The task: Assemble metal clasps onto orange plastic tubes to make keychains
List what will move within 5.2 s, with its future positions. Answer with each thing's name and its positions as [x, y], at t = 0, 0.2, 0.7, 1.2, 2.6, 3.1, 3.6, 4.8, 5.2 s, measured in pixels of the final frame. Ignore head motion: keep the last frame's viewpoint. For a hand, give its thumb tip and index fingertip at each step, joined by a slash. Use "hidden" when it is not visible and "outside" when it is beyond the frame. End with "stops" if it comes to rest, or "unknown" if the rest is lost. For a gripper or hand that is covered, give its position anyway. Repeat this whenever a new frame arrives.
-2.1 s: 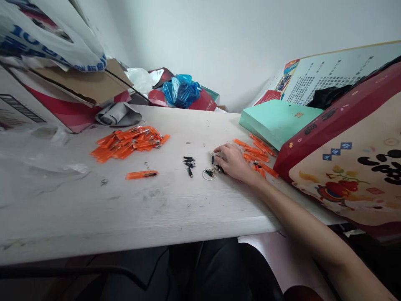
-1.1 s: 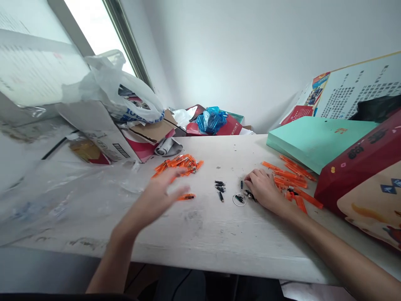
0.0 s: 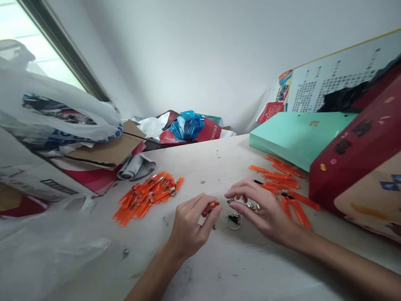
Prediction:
orange plastic tube: [210, 207] [209, 211] [208, 216] [209, 214] [187, 200] [190, 196] [185, 199] [207, 213] [205, 215]
small silver metal clasp: [230, 201] [222, 206] [220, 209] [224, 208] hidden hidden hidden [222, 203] [219, 206]
left hand: [214, 205]/[215, 207] [218, 212]/[217, 215] [219, 214]/[218, 211] [219, 213]/[220, 206] [201, 194]/[207, 191] [206, 191]/[206, 189] [204, 195]/[206, 194] [222, 208]/[221, 217] [222, 210]/[219, 221]
right hand: [229, 203]/[223, 198] [228, 212]/[220, 206] [227, 214]/[220, 210] [228, 213]/[222, 209] unknown

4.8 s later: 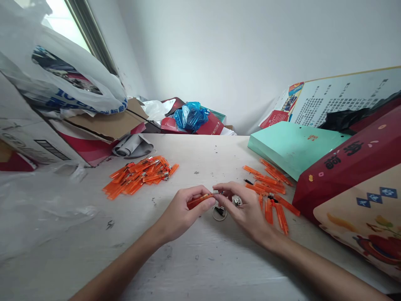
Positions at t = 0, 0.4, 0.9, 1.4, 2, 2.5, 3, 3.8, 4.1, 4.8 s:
orange plastic tube: [199, 201] [198, 202] [198, 203] [194, 199] [191, 197] [185, 198] [183, 192] [178, 188] stops
left hand: [214, 199]/[212, 208] [214, 201]/[209, 211] [214, 202]/[211, 206] [212, 196]/[213, 205] [197, 180]/[202, 195] [194, 187]/[188, 203] [191, 185]/[183, 199] [187, 178]/[182, 192] [189, 178]/[185, 191] [190, 178]/[185, 191]
right hand: [217, 196]/[213, 191] [216, 200]/[210, 195] [215, 201]/[208, 195] [213, 202]/[209, 195] [216, 199]/[216, 201] [222, 194]/[220, 194] [229, 193]/[226, 196] [255, 195]/[253, 196] [250, 200]/[254, 204] [259, 201]/[256, 205]

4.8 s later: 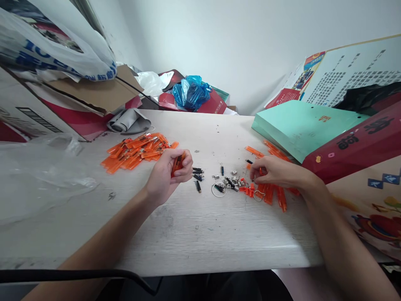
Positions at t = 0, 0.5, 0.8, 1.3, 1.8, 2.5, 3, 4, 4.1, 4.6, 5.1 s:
orange plastic tube: [177, 163] [178, 164] [179, 165] [179, 166] [200, 178] [198, 173] [200, 178] [208, 177] [208, 177] [210, 177] [210, 181]
tiny metal fitting: hidden hidden hidden [254, 173] [220, 177] [217, 174] [220, 171] [220, 171] [220, 170] [221, 172] [222, 175]
left hand: [187, 153]/[182, 166] [188, 154]/[183, 167] [188, 155]/[184, 168] [187, 154]/[184, 168] [221, 181]/[219, 189] [217, 174]/[214, 184] [206, 166]/[213, 177] [219, 177]/[222, 181] [219, 177]/[221, 181] [217, 178]/[222, 177] [221, 183]/[224, 186]
right hand: [258, 181]/[254, 184] [259, 182]/[253, 185] [261, 184]/[257, 186] [258, 176]/[259, 178] [222, 188]/[225, 190] [218, 178]/[218, 179] [222, 175]/[219, 173] [223, 173]/[220, 173] [224, 173]/[220, 174] [222, 172]/[220, 171] [222, 179]/[223, 171]

